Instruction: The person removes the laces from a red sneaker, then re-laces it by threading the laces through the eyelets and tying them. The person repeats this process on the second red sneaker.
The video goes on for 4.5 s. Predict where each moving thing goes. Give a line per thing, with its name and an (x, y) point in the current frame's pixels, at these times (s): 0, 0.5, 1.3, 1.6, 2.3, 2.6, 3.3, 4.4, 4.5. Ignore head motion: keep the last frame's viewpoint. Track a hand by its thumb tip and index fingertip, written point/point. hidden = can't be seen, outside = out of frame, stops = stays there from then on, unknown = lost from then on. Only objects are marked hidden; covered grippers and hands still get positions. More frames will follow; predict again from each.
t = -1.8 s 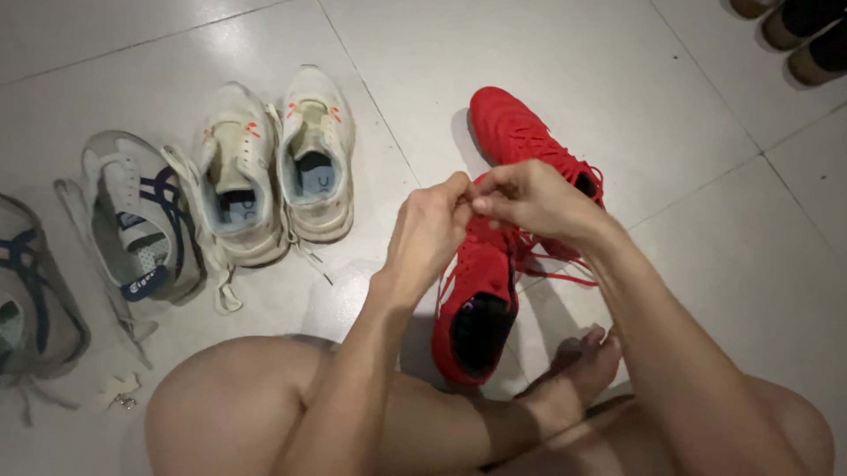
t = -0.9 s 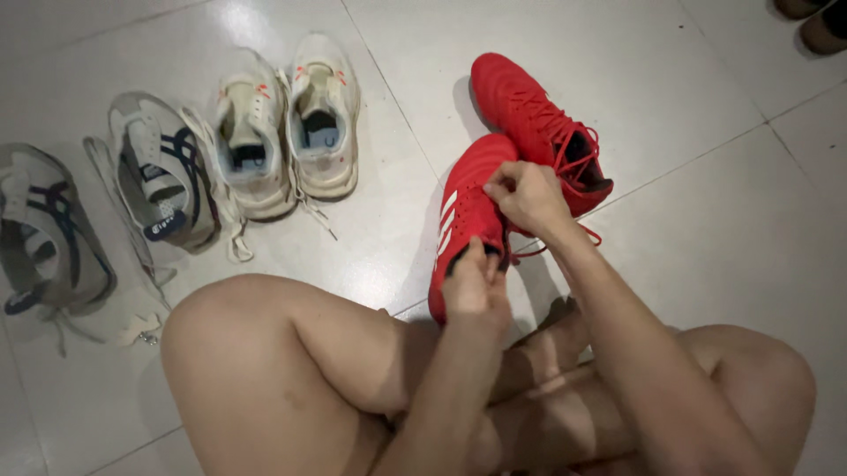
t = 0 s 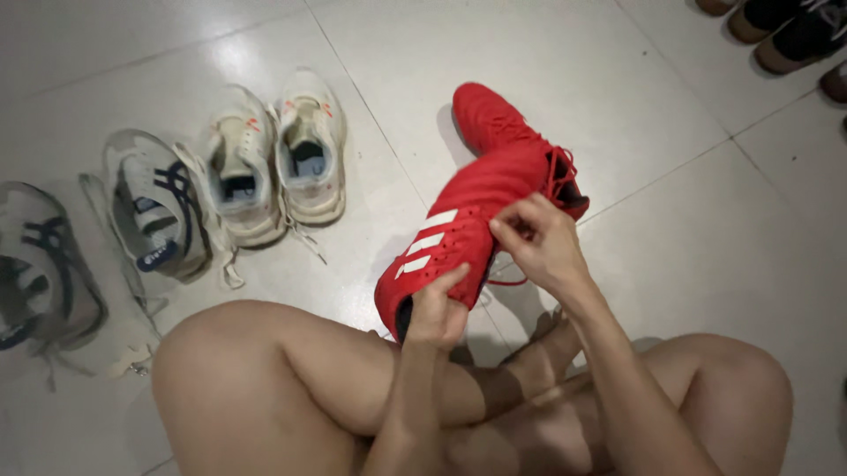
red sneaker with white stripes: (457, 235) (464, 233) (467, 241) (467, 241) (467, 212) (485, 164) (458, 208) (470, 209) (470, 216)
red shoelace: (503, 258) (515, 254) (521, 260) (520, 260) (514, 246) (540, 245) (531, 245) stops
left hand: (461, 267)/(458, 243) (452, 267)/(477, 240) (462, 269)/(485, 252) (467, 269)/(489, 255) (468, 256)/(481, 245) (427, 191)/(479, 170) (468, 277)/(471, 270) (451, 220)/(462, 204) (450, 223)/(463, 207)
right hand: (495, 225)/(501, 222) (520, 215)/(521, 219) (525, 221)/(524, 225) (524, 219)/(530, 220) (517, 183)/(519, 184) (535, 155)/(543, 146) (537, 174)/(542, 175) (536, 202)/(532, 188) (532, 207)/(532, 197)

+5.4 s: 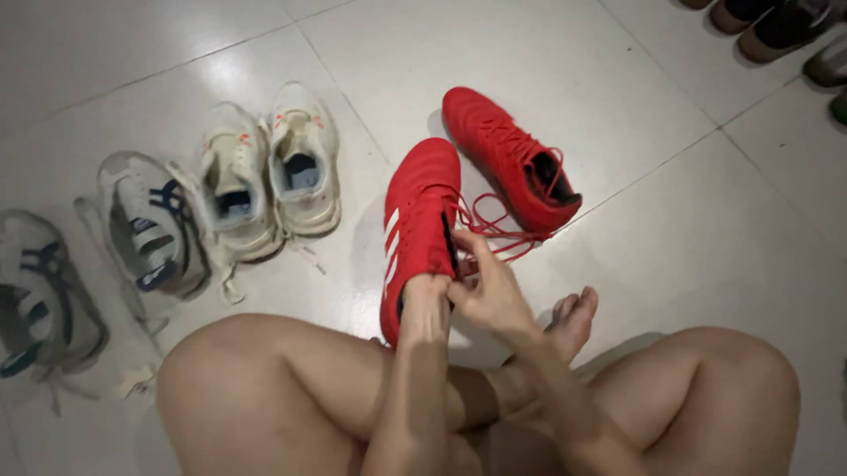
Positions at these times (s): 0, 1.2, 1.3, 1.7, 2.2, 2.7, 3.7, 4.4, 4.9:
red sneaker with white stripes: (421, 235) (448, 237) (442, 237) (444, 240) (436, 226) (424, 175) (415, 162) (407, 125) (449, 115)
red shoelace: (490, 221) (475, 210) (472, 210) (469, 201) (460, 202) (437, 153) (453, 191) (409, 118) (475, 130)
left hand: (435, 207)/(447, 196) (464, 190)/(463, 177) (462, 169)/(460, 156) (453, 149)/(453, 136) (440, 241)/(426, 217) (413, 140)/(401, 138) (443, 137)/(426, 122) (475, 157)/(464, 156) (544, 213)/(526, 194)
right hand: (443, 282)/(453, 230) (462, 213)/(460, 189) (455, 226)/(445, 187) (480, 164)/(471, 162) (464, 170)/(455, 167) (439, 156)/(440, 152) (439, 168)/(430, 162) (428, 159)/(412, 174) (466, 165)/(449, 175)

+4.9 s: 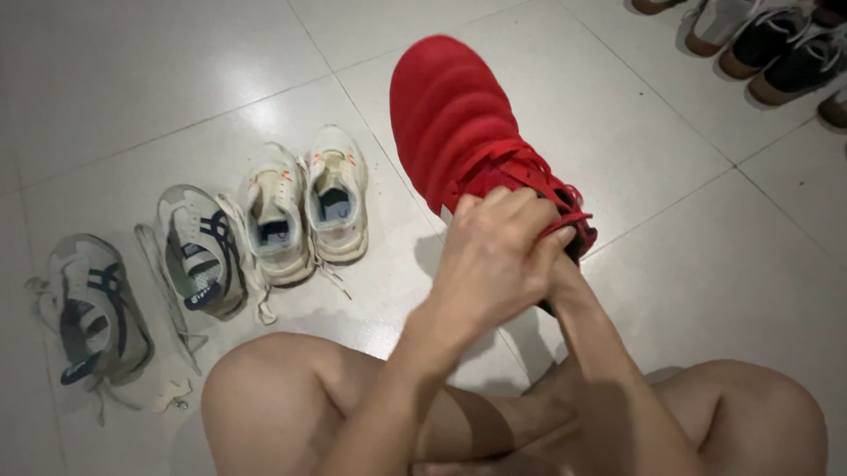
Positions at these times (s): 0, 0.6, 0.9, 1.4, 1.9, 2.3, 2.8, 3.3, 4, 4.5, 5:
red sneaker with white stripes: (487, 159) (487, 219) (480, 241) (486, 239) (488, 249) (486, 252) (490, 252) (485, 254) (473, 269) (471, 275) (450, 299)
red shoelace: (510, 172) (487, 189) (485, 207) (491, 208) (494, 217) (492, 221) (498, 221) (494, 220) (486, 234) (450, 226) (452, 243)
left hand: (572, 245)/(556, 228) (487, 235)/(463, 145) (469, 241)/(446, 170) (465, 232)/(449, 179) (464, 242)/(450, 192) (467, 244)/(445, 197) (469, 245)/(448, 199) (461, 245)/(444, 207) (435, 250)/(436, 248) (408, 197)/(407, 199) (394, 239)/(394, 233)
right hand: (499, 204)/(483, 212) (481, 211)/(466, 218) (466, 212)/(452, 218) (478, 219)/(463, 224) (476, 235)/(463, 240) (482, 232)/(469, 235) (482, 228)/(469, 230) (474, 235)/(463, 236) (463, 264)/(452, 265) (493, 275)/(459, 216) (447, 268)/(454, 261)

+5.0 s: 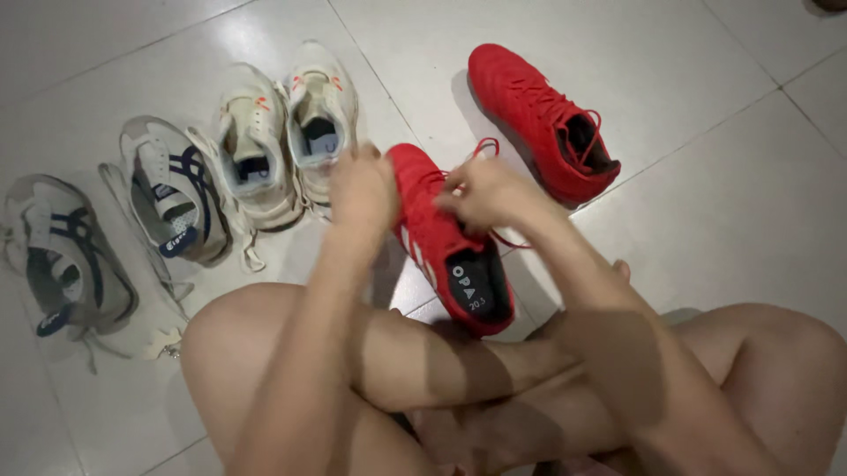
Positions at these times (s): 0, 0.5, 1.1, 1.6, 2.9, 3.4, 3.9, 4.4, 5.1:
red sneaker with white stripes: (447, 241) (453, 241) (453, 236) (447, 242) (467, 245) stops
red shoelace: (450, 178) (458, 182) (423, 200) (422, 201) (461, 194) (464, 191) (461, 188) (459, 194) (451, 190)
left hand: (384, 175)/(384, 168) (421, 209)/(410, 203) (374, 219)/(370, 188) (402, 223)/(397, 213) (435, 197)/(428, 194) (422, 204)/(427, 195) (428, 218)/(420, 229) (419, 213)/(403, 215) (433, 199)/(415, 210)
right hand: (444, 207)/(452, 198) (452, 194)/(469, 174) (454, 193)/(483, 188) (450, 197)/(465, 193) (499, 157)/(507, 159) (520, 198)/(523, 201) (512, 181)/(515, 192) (519, 186)/(525, 194) (477, 175)/(493, 180)

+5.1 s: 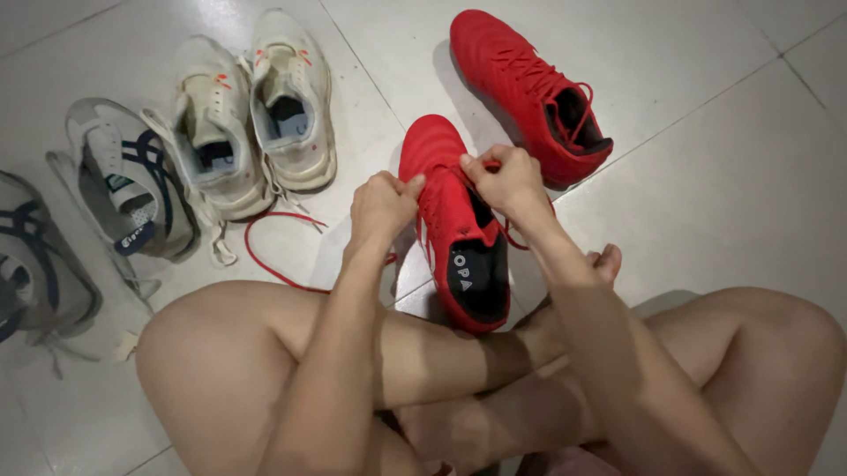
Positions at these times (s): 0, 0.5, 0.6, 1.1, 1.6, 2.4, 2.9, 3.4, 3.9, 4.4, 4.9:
red shoelace: (439, 176) (444, 179) (446, 178) (489, 112) (637, 185) hidden hidden outside (448, 56) (543, 87) outside
left hand: (421, 186)/(403, 197) (415, 186)/(404, 195) (409, 176)/(399, 186) (481, 27)/(466, 30) unknown
right hand: (466, 159)/(483, 164) (487, 157)/(499, 167) (490, 162)/(503, 183) (513, 25)/(517, 52) unknown

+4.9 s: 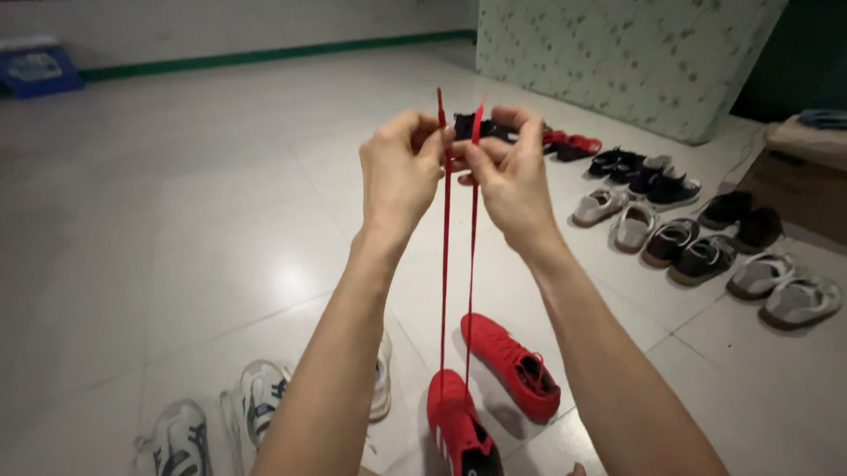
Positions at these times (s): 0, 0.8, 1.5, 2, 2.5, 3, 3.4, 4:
red sneaker with white stripes: (459, 432) (459, 432) (467, 425) (477, 427) (470, 406) (479, 386) stops
red shoelace: (459, 238) (474, 212) (496, 220) (437, 226) (433, 262) (481, 384) (470, 384) (463, 358)
left hand: (448, 130)/(444, 131) (491, 30)/(489, 23) (465, 393)/(453, 362) (482, 385)/(479, 380) (464, 359)/(471, 357) (447, 362)/(459, 366) (434, 336)/(433, 317) (442, 307)/(455, 313)
right hand: (472, 145)/(485, 124) (485, 75)/(473, 80) (519, 93)/(511, 101) (419, 121)/(410, 136) (429, 139)/(413, 147) (499, 342)/(506, 349) (479, 336)/(488, 337) (474, 327)/(469, 322)

